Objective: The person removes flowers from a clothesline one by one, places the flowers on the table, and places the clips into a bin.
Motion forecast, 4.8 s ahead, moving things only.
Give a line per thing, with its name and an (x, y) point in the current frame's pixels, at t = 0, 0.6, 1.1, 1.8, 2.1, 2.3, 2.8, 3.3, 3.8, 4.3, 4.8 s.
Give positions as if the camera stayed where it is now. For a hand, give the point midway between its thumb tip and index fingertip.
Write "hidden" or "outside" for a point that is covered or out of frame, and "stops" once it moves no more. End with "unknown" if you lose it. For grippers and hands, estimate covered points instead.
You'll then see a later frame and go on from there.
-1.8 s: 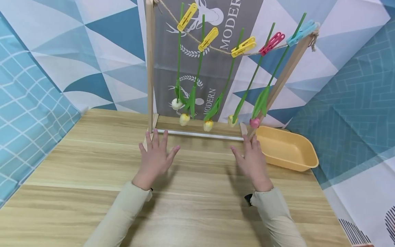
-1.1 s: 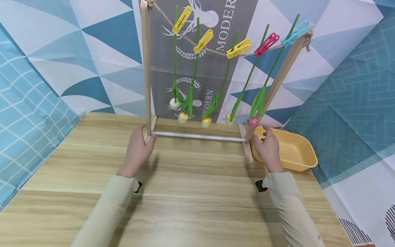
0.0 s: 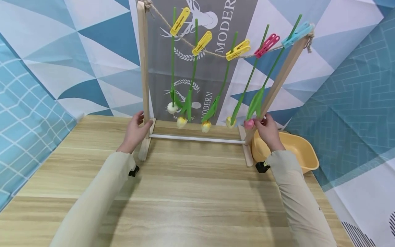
left hand: (142, 115) (145, 117) (146, 120) (143, 125) (142, 125) (141, 126) (143, 124) (140, 122) (139, 131) (143, 130) (147, 120)
right hand: (255, 115) (254, 117) (255, 117) (256, 120) (255, 121) (255, 122) (255, 123) (259, 123) (262, 133) (250, 135) (232, 128)

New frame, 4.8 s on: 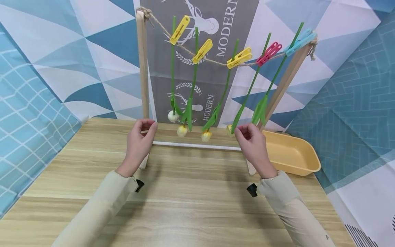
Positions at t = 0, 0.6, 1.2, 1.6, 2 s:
left hand: (150, 122) (160, 97) (167, 70) (171, 65) (170, 64)
right hand: (234, 130) (211, 108) (192, 51) (182, 24) (179, 20)

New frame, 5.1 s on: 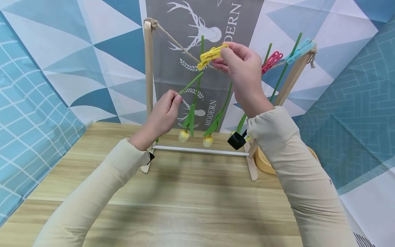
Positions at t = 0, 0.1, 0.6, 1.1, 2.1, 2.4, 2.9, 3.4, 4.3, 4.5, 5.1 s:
white tulip: (170, 102) (172, 104) (175, 127) (176, 138) (184, 155) (187, 155) (188, 157) stops
yellow clothespin: (214, 54) (216, 57) (235, 86) (259, 110) (281, 143) (280, 148) (277, 149) (270, 150) (264, 156) (264, 157) hidden
left hand: (177, 99) (179, 103) (191, 123) (193, 138) (199, 158) (201, 160) (200, 162) (201, 163) (202, 167) stops
right hand: (218, 46) (221, 50) (241, 79) (266, 105) (287, 141) (286, 147) (282, 149) (274, 149) (263, 156) (264, 160) unknown

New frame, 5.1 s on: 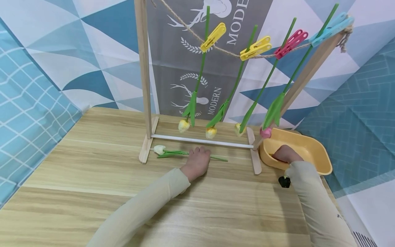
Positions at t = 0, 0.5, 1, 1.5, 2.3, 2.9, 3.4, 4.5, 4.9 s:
left hand: (203, 161) (205, 159) (204, 158) (197, 154) (185, 151) (179, 149) (171, 142) (176, 119) (177, 110)

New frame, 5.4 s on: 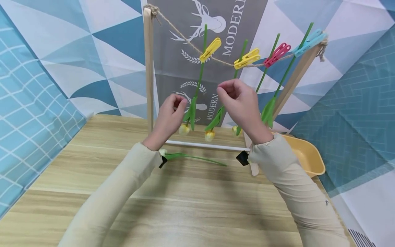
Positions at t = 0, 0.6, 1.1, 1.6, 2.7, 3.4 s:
left hand: (181, 100) (192, 85) (198, 79) (203, 74) (203, 72) (200, 74)
right hand: (215, 87) (217, 53) (217, 36) (214, 35) (214, 37) (211, 41)

